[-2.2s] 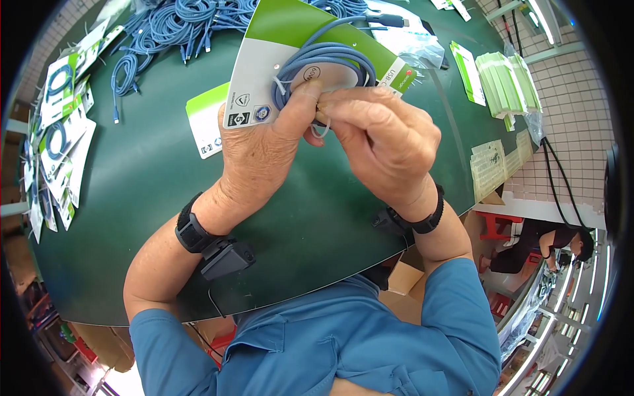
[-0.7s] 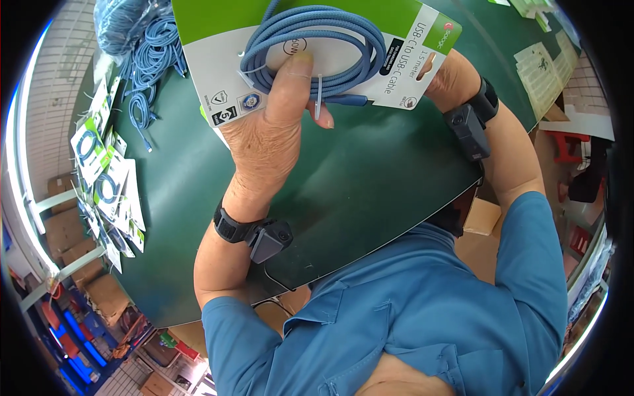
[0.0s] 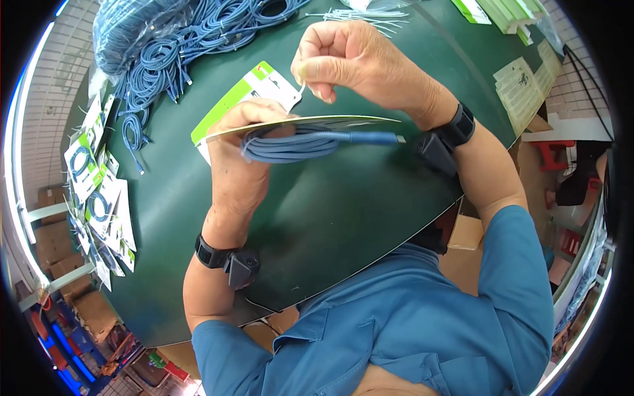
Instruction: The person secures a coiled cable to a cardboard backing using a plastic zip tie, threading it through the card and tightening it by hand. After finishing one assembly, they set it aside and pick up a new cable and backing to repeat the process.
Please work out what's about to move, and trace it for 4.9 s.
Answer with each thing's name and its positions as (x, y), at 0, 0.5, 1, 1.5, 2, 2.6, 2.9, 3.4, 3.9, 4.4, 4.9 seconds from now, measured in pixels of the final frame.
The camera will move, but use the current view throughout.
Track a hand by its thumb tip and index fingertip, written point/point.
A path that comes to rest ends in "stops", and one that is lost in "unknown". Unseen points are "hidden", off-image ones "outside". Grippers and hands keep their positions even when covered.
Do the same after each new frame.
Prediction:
green and white backing card: (302, 123) (253, 101) (278, 118) (287, 118) (277, 122) (284, 120) (312, 128) (339, 146) (333, 149) (339, 143) (339, 136)
coiled blue cable: (295, 145) (251, 117) (275, 136) (281, 135) (282, 134) (286, 133) (302, 147) (329, 161) (323, 162) (327, 160) (330, 150)
white zip tie: (301, 92) (241, 68) (287, 145) (287, 147) (284, 147) (287, 146) (289, 117) (311, 134) (307, 134) (326, 124) (325, 119)
left hand: (290, 128)/(282, 112) (257, 119)/(248, 104) (254, 148)/(194, 96) (269, 140)/(258, 101) (264, 143)/(256, 124) (265, 144)/(261, 133) (278, 155)/(273, 146) (306, 166)/(301, 160) (299, 166)/(296, 162) (301, 161)/(304, 155) (301, 153)/(302, 147)
right hand: (299, 75)/(302, 74) (308, 69)/(297, 60) (306, 88)/(299, 77) (299, 108)/(295, 91) (301, 116)/(297, 100) (302, 118)/(304, 102) (337, 43)/(338, 37) (355, 31)/(363, 25) (353, 29)/(364, 26) (364, 11)/(365, 9) outside/(356, 0)

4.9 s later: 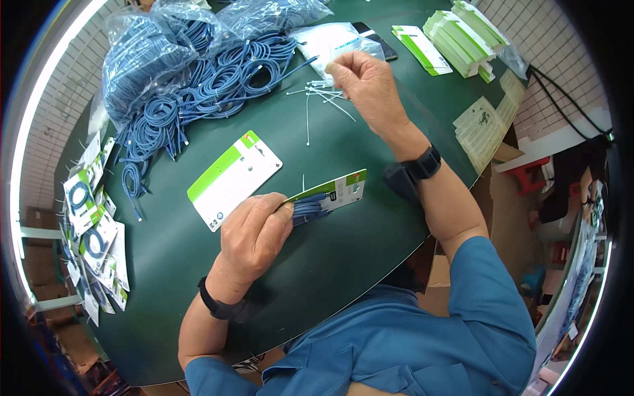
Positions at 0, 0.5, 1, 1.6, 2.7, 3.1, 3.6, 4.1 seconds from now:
green and white backing card: (315, 197) (317, 207) (315, 202) (314, 204) (309, 205) (299, 209) (295, 213) (296, 217)
coiled blue cable: (308, 209) (312, 216) (307, 213) (306, 214) (305, 216) (290, 216) stops
white zip tie: (303, 183) (300, 200) (301, 188) (301, 193) (304, 229) (306, 231) stops
white zip tie: (331, 81) (295, 156) (290, 163) (287, 176) (312, 209) (274, 168) (272, 171) (271, 174)
left hand: (284, 211)/(285, 207) (289, 223)/(290, 215) (288, 217)/(285, 212) (286, 214)/(284, 212) (285, 215)/(282, 215) (271, 205)/(268, 193) (272, 202)/(271, 193) (274, 204)/(273, 196)
right hand: (329, 68)/(330, 74) (286, 142)/(289, 147) (282, 150)/(286, 155) (283, 174)/(285, 175) (291, 197)/(291, 196) (291, 159)/(290, 146) (295, 193)/(276, 174) (272, 189)/(274, 175)

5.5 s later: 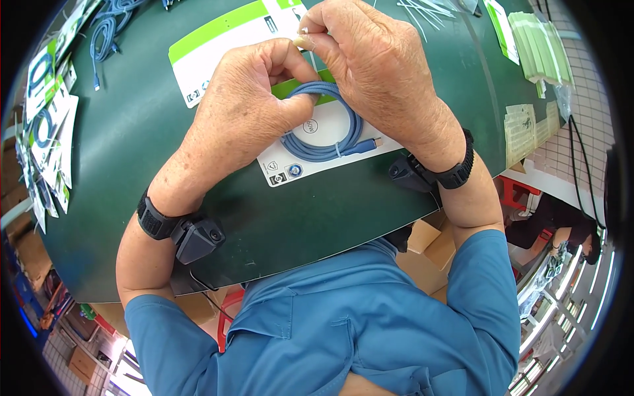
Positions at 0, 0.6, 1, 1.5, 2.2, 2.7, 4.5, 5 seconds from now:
green and white backing card: (325, 124) (327, 122) (321, 121) (315, 121) (309, 115) (310, 115) (337, 98) (345, 117)
coiled blue cable: (321, 122) (319, 120) (316, 124) (313, 118) (307, 113) (307, 114) (296, 106) (308, 129)
white zip tie: (338, 149) (338, 149) (336, 149) (333, 150) (328, 146) (329, 146) (321, 148) (329, 174)
white zip tie: (312, 56) (312, 34) (343, 101) (322, 66) (318, 64) (316, 65) (283, 67) (299, 86)
left hand: (305, 101)/(307, 91) (301, 99)/(307, 88) (302, 94)/(319, 80) (290, 92)/(314, 73) (280, 89)/(308, 65) (278, 90)/(307, 66) (265, 79)/(295, 49) (286, 93)/(313, 54)
right hand: (306, 34)/(320, 29) (307, 36)/(321, 29) (338, 89)/(307, 72) (341, 92)/(318, 80) (332, 89)/(332, 84) (328, 88)/(327, 87) (366, 15)/outside (338, 81)/(316, 39)

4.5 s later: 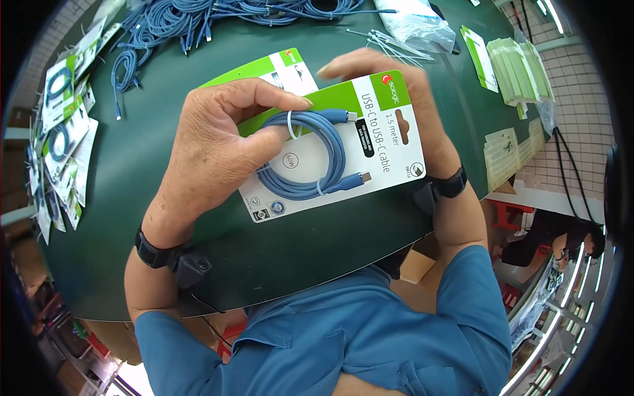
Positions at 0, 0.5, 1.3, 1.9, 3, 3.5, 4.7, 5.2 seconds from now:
green and white backing card: (332, 148) (338, 164) (333, 166) (292, 72) (302, 67) (304, 79) (327, 99) (320, 89)
coiled blue cable: (300, 155) (310, 174) (321, 173) (284, 100) (306, 97) (306, 103) (327, 121) (325, 97)
white zip tie: (320, 188) (326, 208) (311, 183) (319, 99) hidden hidden hidden hidden
white zip tie: (290, 124) (302, 138) (308, 128) (254, 85) (272, 90) hidden hidden hidden
left hand: (276, 132)/(300, 110) (293, 145)/(314, 115) (299, 171)/(318, 147) (269, 82)/(259, 52) (270, 55)/(275, 39) (310, 87)/(312, 55) (297, 114)/(301, 61) (308, 102)/(290, 55)
right hand: (355, 77)/(341, 57) (333, 135)/(316, 97) (321, 119)/(320, 119) (341, 83)/(319, 63) (322, 80)/(315, 72) (332, 72)/(309, 74) (342, 123)/(346, 61) (338, 102)/(341, 58)

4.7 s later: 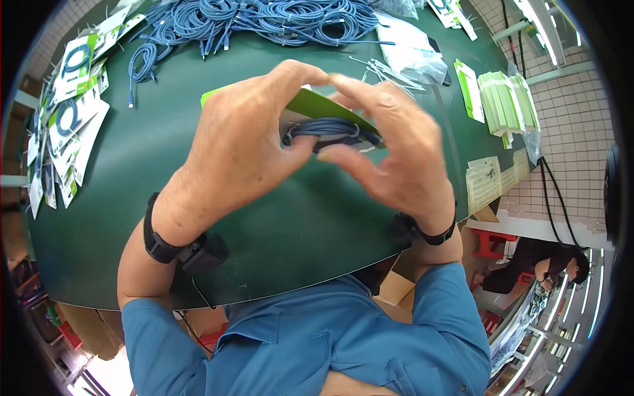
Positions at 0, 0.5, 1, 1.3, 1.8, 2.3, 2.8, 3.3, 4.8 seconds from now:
green and white backing card: (327, 114) (321, 106) (305, 92) (268, 52) (235, 28) (270, 58) (262, 55) (281, 70) (352, 175)
coiled blue cable: (325, 133) (324, 113) (301, 98) (266, 56) (253, 33) hidden hidden hidden hidden
white zip tie: hidden hidden (336, 104) (302, 50) (300, 35) (298, 19) hidden hidden (278, 71)
white zip tie: (381, 80) (381, 80) (381, 80) (381, 80) (339, 85) (421, 92) (477, 92) (382, 140) (408, 132)
left hand: (300, 125)/(309, 80) (311, 115)/(300, 74) (278, 83)/(283, 61) (219, 43)/(238, 30) (193, 34)/(223, 21) (264, 73)/(255, 54) (268, 85)/(252, 69) (290, 104)/(279, 88) (330, 170)/(337, 152)
right hand: (337, 136)/(347, 84) (335, 118)/(342, 81) (378, 75)/(380, 66) (358, 93)/(365, 80) (343, 97)/(354, 91) (364, 78)/(354, 74) (356, 94)/(353, 74) (336, 152)/(351, 137) (361, 160)/(358, 137)

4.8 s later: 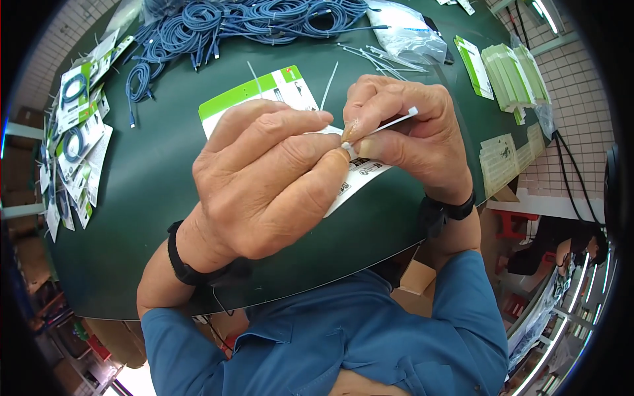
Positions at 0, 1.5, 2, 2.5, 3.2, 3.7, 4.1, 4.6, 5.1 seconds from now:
green and white backing card: (347, 173) (303, 125) (297, 117) (301, 121) (308, 126) (317, 142) stops
coiled blue cable: hidden (304, 125) (306, 123) (307, 126) (309, 131) (321, 140) stops
white zip tie: (255, 77) hidden hidden hidden hidden (348, 147) (348, 150) hidden hidden
white zip tie: (381, 128) (325, 143) (313, 143) (318, 139) (349, 150) (340, 84) (337, 106) (328, 137) (326, 137)
left hand: (325, 170)/(328, 151) (291, 102)/(294, 78) (283, 101)/(282, 73) unknown
right hand: (354, 157)/(348, 133) (317, 131)/(326, 134) (308, 166)/(326, 166) (315, 176)/(338, 177) (323, 143)/(348, 142) (334, 97)/(336, 85) (338, 125)/(332, 113) (340, 141)/(330, 124) (335, 134)/(326, 125)

